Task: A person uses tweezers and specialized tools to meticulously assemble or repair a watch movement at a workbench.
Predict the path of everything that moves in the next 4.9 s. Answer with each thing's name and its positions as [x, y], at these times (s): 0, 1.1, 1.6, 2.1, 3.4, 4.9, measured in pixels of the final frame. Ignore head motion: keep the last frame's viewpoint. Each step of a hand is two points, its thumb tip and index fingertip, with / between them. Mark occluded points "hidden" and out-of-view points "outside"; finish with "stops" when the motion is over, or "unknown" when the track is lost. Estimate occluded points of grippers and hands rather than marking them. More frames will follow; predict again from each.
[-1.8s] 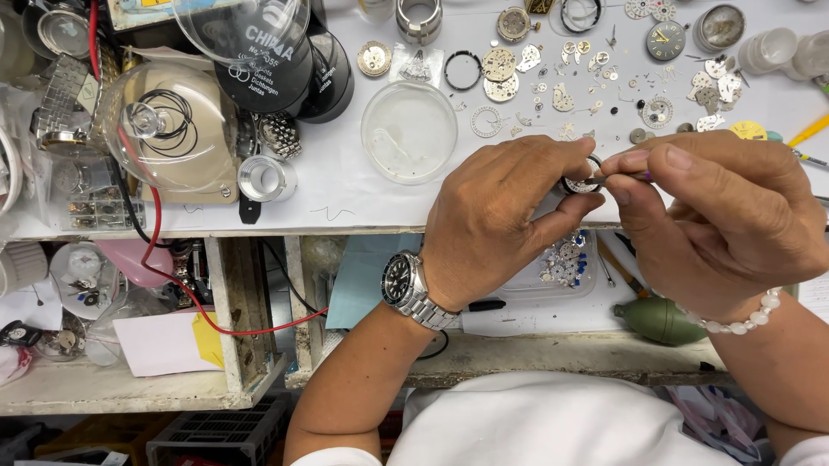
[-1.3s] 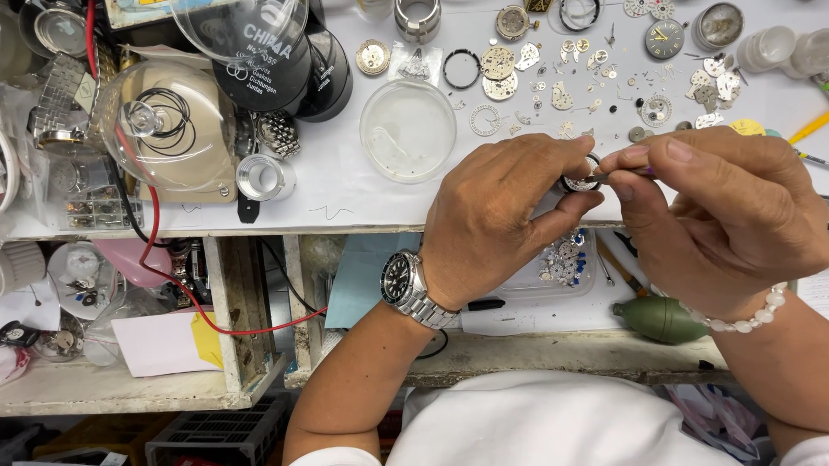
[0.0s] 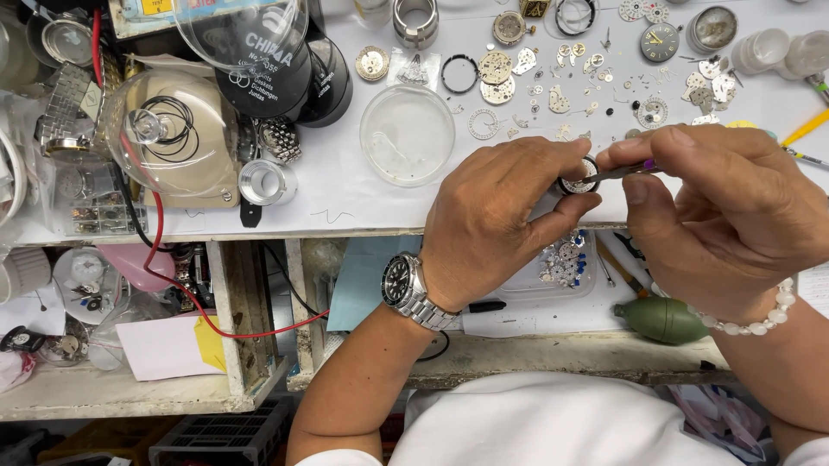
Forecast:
small screwdriver with purple band: [640, 167] outside [814, 158] stops
steel tweezers: [818, 197] [818, 197] [783, 216] [748, 236] [720, 248] [705, 240]
left hand: [596, 191]/[586, 153] [614, 201]/[597, 137] [610, 200]/[593, 129] [611, 196]/[589, 126] [612, 198]/[591, 118] [608, 195]/[594, 115]
right hand: [634, 167]/[662, 142] outside unknown

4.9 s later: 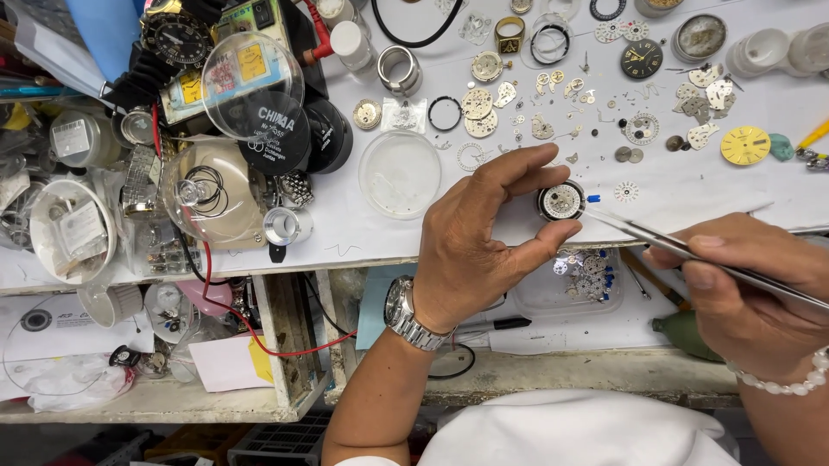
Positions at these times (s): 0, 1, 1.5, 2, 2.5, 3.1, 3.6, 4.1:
steel tweezers: [706, 259] [700, 257] [712, 253] [696, 254] [689, 252] [724, 221] [717, 232] [719, 229]
small metal movement cover plate: [562, 201] [562, 201] [562, 201] [562, 201] [562, 204] [592, 164] stops
left hand: [579, 224]/[545, 155] [578, 224]/[548, 157] [580, 226]/[542, 153] [568, 223]/[546, 151] [567, 222]/[547, 149] [570, 229]/[536, 139] [570, 222]/[534, 141] [572, 222]/[540, 145]
right hand: [695, 256]/[701, 243] [683, 248]/[683, 239] [702, 248]/[706, 235] [664, 244]/[667, 237] [664, 244]/[665, 236] [709, 222]/[716, 207] [702, 234]/[705, 215] [703, 229]/[711, 209]

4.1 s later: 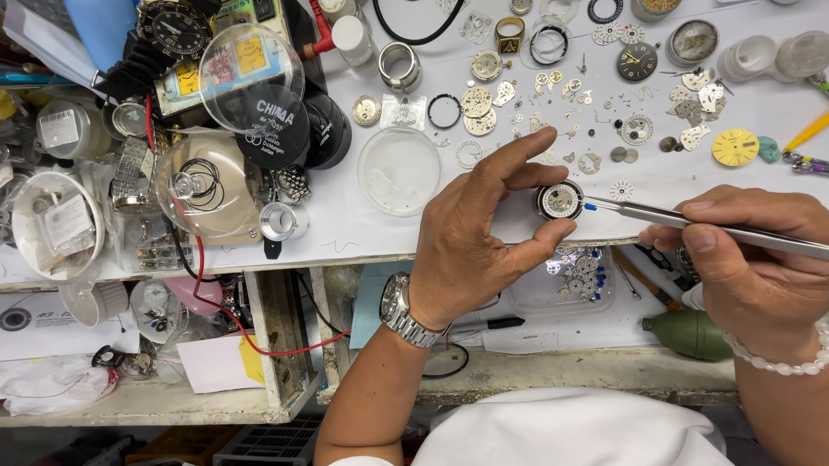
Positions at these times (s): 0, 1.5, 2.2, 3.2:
steel tweezers: [710, 228] [718, 325] [744, 355] outside
thin white date ring: [560, 201] [687, 220] [724, 240] outside
left hand: [571, 219]/[542, 141] [616, 244]/[563, 168] [613, 247]/[565, 168] [624, 262]/[567, 174]
right hand: [695, 228]/[702, 209] [714, 336]/[708, 335] [736, 357]/[736, 368] outside

